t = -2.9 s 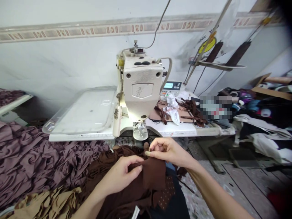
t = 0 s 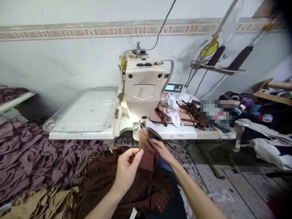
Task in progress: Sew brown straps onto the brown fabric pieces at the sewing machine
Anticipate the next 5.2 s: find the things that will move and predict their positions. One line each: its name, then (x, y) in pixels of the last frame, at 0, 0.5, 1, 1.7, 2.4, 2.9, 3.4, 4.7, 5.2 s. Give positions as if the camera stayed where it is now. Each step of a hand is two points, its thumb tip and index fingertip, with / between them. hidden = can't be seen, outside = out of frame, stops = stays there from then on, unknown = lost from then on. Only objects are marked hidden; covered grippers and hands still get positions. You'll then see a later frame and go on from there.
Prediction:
brown fabric garment: (142, 175) (134, 171) (142, 177) (149, 169) (152, 158) (146, 158) (141, 157) (150, 181) (145, 175)
brown strap: hidden hidden hidden hidden hidden (189, 118) (185, 134) (151, 160) (148, 149)
left hand: (142, 150)/(144, 154) (163, 184)/(162, 181) (141, 154)/(142, 159) (144, 145)/(145, 135) (138, 149)/(144, 139) unknown
right hand: (148, 142)/(146, 143) (149, 148)/(149, 137) (150, 140)/(151, 144) (147, 126)/(146, 127) (174, 155)/(175, 157) (194, 122)/(191, 120) (187, 132)/(180, 132) (147, 170)/(151, 173) (146, 145)/(147, 149)

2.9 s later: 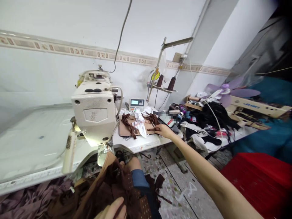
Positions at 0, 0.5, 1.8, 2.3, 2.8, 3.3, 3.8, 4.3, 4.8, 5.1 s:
brown fabric garment: (113, 187) (108, 188) (117, 218) (110, 214) (111, 213) (110, 215) (112, 211) (110, 215) (102, 215) outside
brown strap: (152, 130) (150, 145) (119, 188) (115, 175) (114, 167) (115, 173) (114, 172) (112, 173) (112, 163) (112, 170)
right hand: (156, 132)/(155, 131) (151, 144)/(147, 145) (113, 205)/(121, 205) (111, 171)/(114, 175) (111, 154)/(114, 156) (116, 163)/(116, 173) (115, 160)/(116, 170) (121, 159)/(121, 165) (107, 176)/(119, 172) (116, 165)/(115, 162)

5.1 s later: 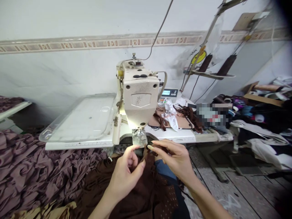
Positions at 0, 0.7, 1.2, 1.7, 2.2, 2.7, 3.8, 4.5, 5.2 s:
brown fabric garment: (141, 189) (146, 183) (148, 182) (138, 184) (134, 185) (138, 191) (147, 183) (160, 168) (146, 181)
brown strap: (147, 151) (144, 139) (146, 136) (149, 138) (157, 143) hidden hidden hidden hidden
left hand: (143, 161)/(141, 148) (143, 159)/(146, 147) (145, 152)/(144, 140) (130, 160)/(133, 148) (112, 170)/(109, 171) (134, 163)/(133, 168) (143, 154)/(145, 140) (137, 157)/(143, 146) (136, 157)/(141, 147)
right hand: (151, 147)/(150, 145) (145, 131)/(144, 132) (143, 127)/(141, 125) (149, 133)/(146, 135) (161, 157)/(165, 158) (160, 167)/(161, 168) (147, 140)/(145, 146) (177, 166)/(180, 166) (157, 151)/(155, 158)

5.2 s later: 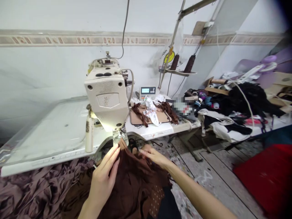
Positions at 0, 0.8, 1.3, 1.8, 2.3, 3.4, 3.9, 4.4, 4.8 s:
brown fabric garment: (130, 182) hidden hidden (122, 177) (130, 188) (130, 183) (131, 187) (129, 187) (123, 172)
brown strap: hidden (141, 117) (145, 126) (144, 177) (135, 177) (128, 150) (129, 157) (126, 152) (124, 148)
right hand: (140, 149)/(140, 156) (137, 110)/(139, 112) (146, 121)/(144, 119) (139, 175)/(141, 176) (134, 171)/(140, 179) (125, 140)/(128, 143) (129, 145)/(128, 149) (131, 147)/(133, 148) (117, 160)/(127, 158)

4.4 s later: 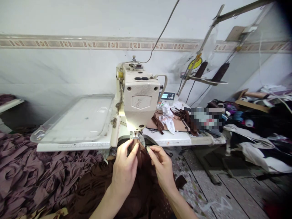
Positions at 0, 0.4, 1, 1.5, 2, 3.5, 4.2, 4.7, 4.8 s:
brown fabric garment: (144, 189) (138, 171) (143, 189) (142, 187) (147, 183) (135, 192) (141, 197) (145, 184) (145, 183)
brown strap: (142, 153) (140, 148) (146, 160) (142, 145) (143, 139) hidden hidden hidden hidden
left hand: (132, 155)/(139, 143) (133, 150)/(129, 148) (145, 175)/(143, 156) (134, 156)/(137, 150) (141, 155)/(142, 143) (126, 166)/(126, 164) (141, 179)/(146, 176) (140, 160)/(144, 153) (138, 161)/(143, 154)
right hand: (148, 149)/(149, 150) (134, 159)/(142, 159) (147, 152)/(147, 153) (142, 135)/(142, 137) (141, 130)/(139, 130) unknown

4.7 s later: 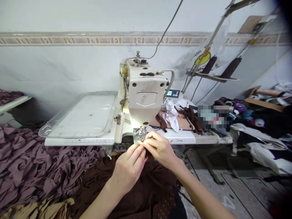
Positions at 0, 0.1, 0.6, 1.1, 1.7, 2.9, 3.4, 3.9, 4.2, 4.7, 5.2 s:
brown fabric garment: (148, 179) (149, 179) (150, 183) (149, 179) (139, 186) hidden hidden hidden hidden hidden hidden
brown fabric garment: hidden hidden hidden hidden hidden (143, 188) (147, 186) (158, 191) (161, 187) (157, 185) (146, 195)
left hand: (144, 157)/(148, 150) (142, 157)/(147, 150) (146, 158)/(149, 147) (149, 153)/(147, 141) (142, 152)/(146, 139) outside outside/(164, 212) (164, 192)/(162, 174) (161, 170)/(165, 166) (152, 167)/(152, 173) (142, 171)/(148, 171)
right hand: (143, 142)/(141, 146) (145, 147)/(140, 145) (149, 147)/(141, 140) (152, 145)/(146, 145) (132, 180)/(134, 165) (154, 179)/(154, 176) (161, 181)/(158, 170) (170, 171)/(169, 170) (174, 163)/(173, 161) (171, 175)/(173, 176) (145, 174)/(146, 175)

